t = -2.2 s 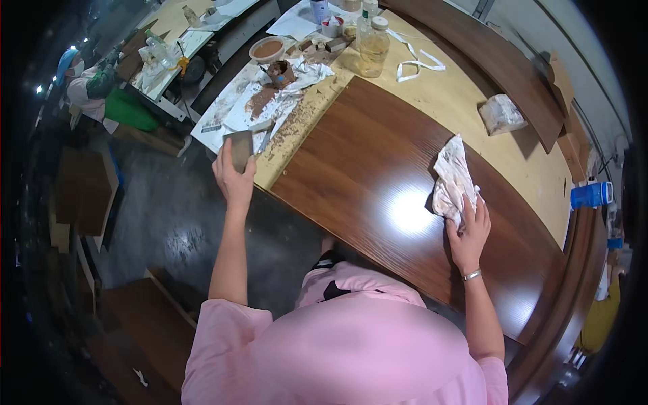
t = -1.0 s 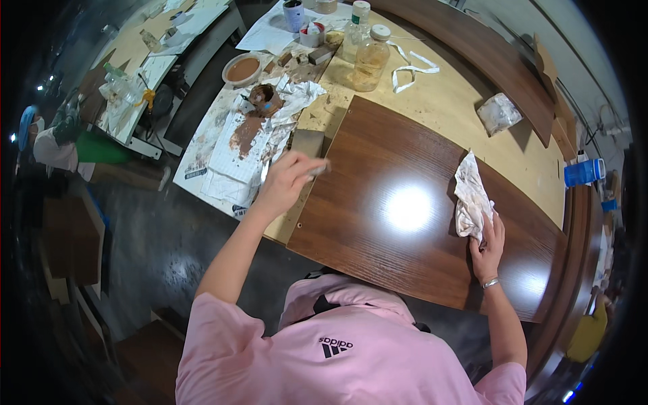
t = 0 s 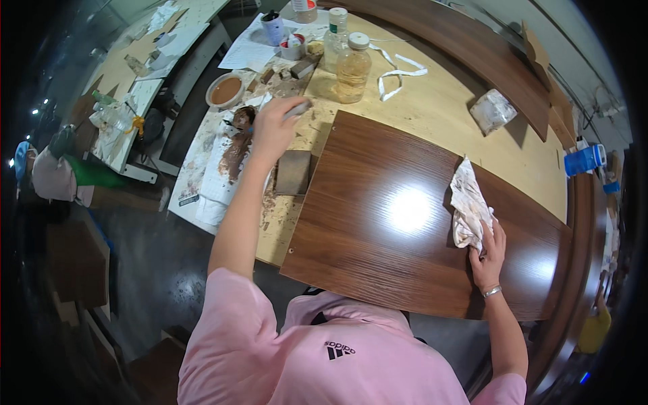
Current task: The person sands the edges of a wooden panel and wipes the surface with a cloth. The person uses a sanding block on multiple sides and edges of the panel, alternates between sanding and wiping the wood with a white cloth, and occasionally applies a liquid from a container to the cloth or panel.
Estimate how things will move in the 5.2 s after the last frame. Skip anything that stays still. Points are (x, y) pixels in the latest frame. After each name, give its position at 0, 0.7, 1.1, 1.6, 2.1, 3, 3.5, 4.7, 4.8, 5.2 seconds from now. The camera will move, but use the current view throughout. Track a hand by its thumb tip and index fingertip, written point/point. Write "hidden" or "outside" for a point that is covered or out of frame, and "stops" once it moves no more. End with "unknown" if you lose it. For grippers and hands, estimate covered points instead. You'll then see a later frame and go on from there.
stained white cloth: (470, 206) (472, 203) (473, 203) (473, 203) (471, 203) (472, 203) (473, 204) (373, 222) (373, 222) (373, 210)
small narrow brown sanding block: (298, 109) (227, 146) (239, 150) (239, 156) (274, 150) (301, 165) (279, 260) (420, 247) (431, 242) (420, 238)
left hand: (293, 121)/(298, 104) (225, 152)/(226, 138) (227, 152)/(232, 141) (227, 157)/(230, 146) (276, 158)/(279, 142) (291, 170)/(304, 156) (267, 268)/(280, 253) (313, 213)/(315, 210) (275, 192)/(276, 189) (387, 259)/(393, 209)

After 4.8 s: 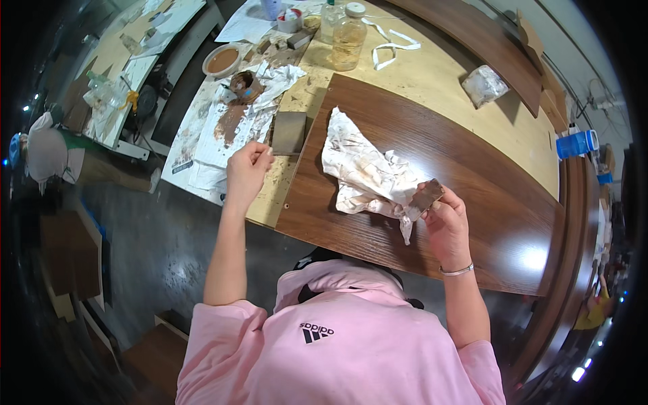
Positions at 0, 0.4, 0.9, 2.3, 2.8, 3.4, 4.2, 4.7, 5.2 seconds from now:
stained white cloth: (369, 174) (369, 161) (316, 171) (331, 178) (329, 174) (332, 175) (420, 162) (439, 155) (437, 154)
small narrow brown sanding block: (427, 195) (417, 190) (439, 207) (454, 194) (339, 70) (383, 86) (466, 133) (531, 177) (559, 205)
left hand: (270, 151)/(272, 149) (384, 212)/(389, 159) (313, 185)/(323, 156) (326, 201)/(352, 180) (331, 198)/(342, 167) (331, 199)/(344, 169) (412, 178)/(436, 160) (433, 170)/(450, 153) (433, 169)/(446, 150)
right hand: (433, 203)/(423, 184) (427, 198)/(413, 182) (443, 211)/(439, 204) (464, 196)/(453, 188) (343, 77)/(347, 75) (379, 92)/(384, 95) (469, 136)/(470, 143) (530, 179)/(530, 183) (559, 205)/(560, 207)

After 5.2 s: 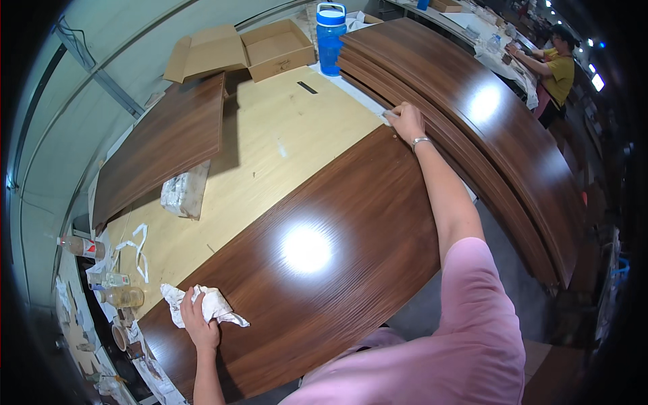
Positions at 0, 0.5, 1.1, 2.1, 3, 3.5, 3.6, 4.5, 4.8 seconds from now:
stained white cloth: (200, 306) (198, 304) (320, 178) (325, 222) (270, 208) (167, 299) (168, 300) (167, 298) (218, 381)
small narrow brown sanding block: (388, 114) (416, 154) (494, 261) (478, 224) (427, 279) (277, 383) (249, 395) (249, 396) (364, 403)
left hand: (209, 317)/(201, 296) (207, 316)/(199, 294) (321, 187)/(323, 163) (320, 240)/(331, 213) (261, 217)/(258, 196) (168, 303)/(157, 289) (170, 304)/(159, 291) (170, 303)/(160, 289) (222, 392)/(230, 386)
right hand: (386, 116)/(392, 114) (417, 158)/(414, 151) (488, 265)/(488, 256) (475, 224)/(480, 216) (424, 280)/(430, 271) (283, 384)/(277, 382) (257, 397)/(248, 393) (258, 399)/(249, 399) (362, 404)/(365, 402)

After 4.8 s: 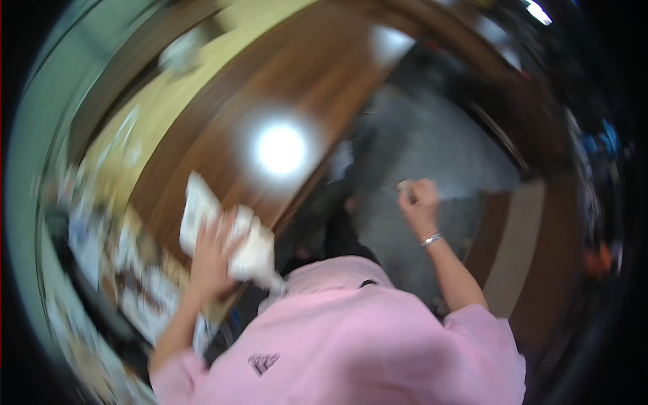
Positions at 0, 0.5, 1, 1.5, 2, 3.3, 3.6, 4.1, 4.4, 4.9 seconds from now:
stained white cloth: (231, 238) (297, 112) (367, 46) (365, 50) (359, 51) (216, 298) (238, 282) (225, 277) (244, 192) (240, 211)
small narrow brown sanding block: (405, 189) (413, 243) (434, 205) (450, 152) (400, 23) (291, 63) (295, 71) (302, 73) (304, 75) (307, 76)
left hand: (241, 263)/(248, 233) (297, 129)/(323, 113) (380, 66)/(388, 41) (373, 67)/(384, 52) (380, 69)/(382, 51) (222, 278)/(204, 281) (250, 264)/(238, 266) (242, 262)/(218, 260) (278, 172)/(262, 156) (259, 206)/(240, 190)
right hand: (404, 194)/(405, 187) (410, 244)/(413, 241) (434, 204)/(435, 207) (449, 152)/(450, 153) (402, 26)/(400, 20) (289, 61)/(282, 63) (293, 71)/(289, 75) (299, 70)/(296, 74) stops

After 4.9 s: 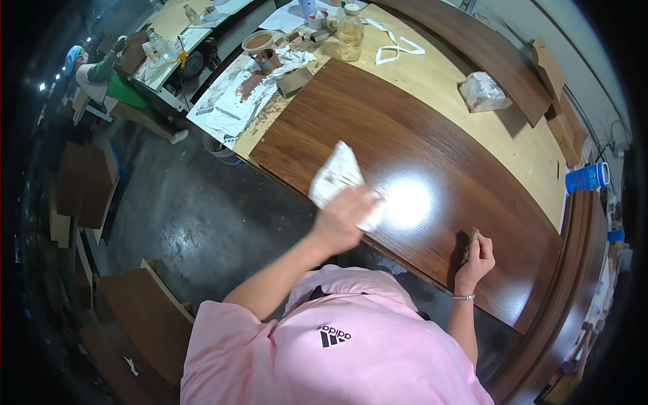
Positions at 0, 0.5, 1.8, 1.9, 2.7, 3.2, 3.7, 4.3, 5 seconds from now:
stained white cloth: (342, 186) (259, 156) (309, 88) (348, 79) (399, 208) (259, 143) (435, 170) (492, 293) (519, 251)
small narrow brown sanding block: (472, 243) (473, 240) (468, 246) (468, 247) (472, 244) (475, 232) (408, 181) (368, 137) (438, 174)
left hand: (348, 204)/(362, 186) (262, 168)/(262, 151) (338, 108)/(340, 87) (373, 89)/(375, 75) (406, 244)/(428, 226) (263, 149)/(261, 125) (393, 195)/(399, 173) (362, 148)/(365, 142) (432, 184)/(432, 178)
right hand: (474, 237)/(472, 232) (475, 239)/(474, 233) (472, 244)/(471, 238) (472, 246)/(471, 241) (476, 242)/(474, 238) (475, 234)/(475, 225) (413, 200)/(425, 183) (469, 300)/(482, 289) (499, 254)/(506, 242)

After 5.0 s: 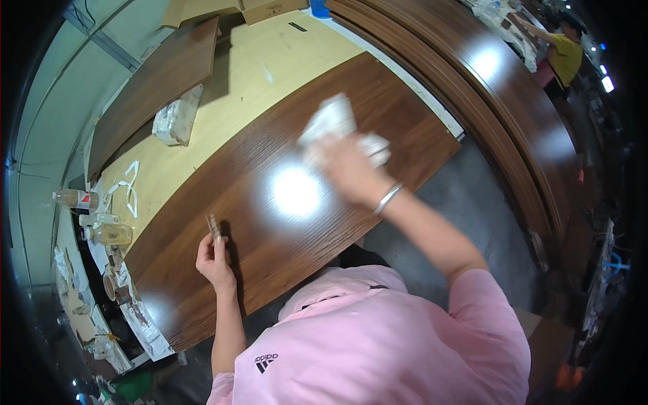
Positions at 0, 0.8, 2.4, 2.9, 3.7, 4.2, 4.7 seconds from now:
stained white cloth: (340, 134) (391, 73) (335, 145) stops
small narrow brown sanding block: (214, 227) (208, 237) (219, 228) (228, 220) (234, 220) (231, 218) (141, 311)
left hand: (219, 239)/(216, 233) (212, 246)/(210, 243) (226, 235)/(220, 233) (236, 229)/(226, 227) (241, 229)/(233, 227) (236, 230)/(229, 225) (147, 313)/(144, 312)
right hand: (327, 169)/(317, 155) (383, 80)/(379, 72) unknown

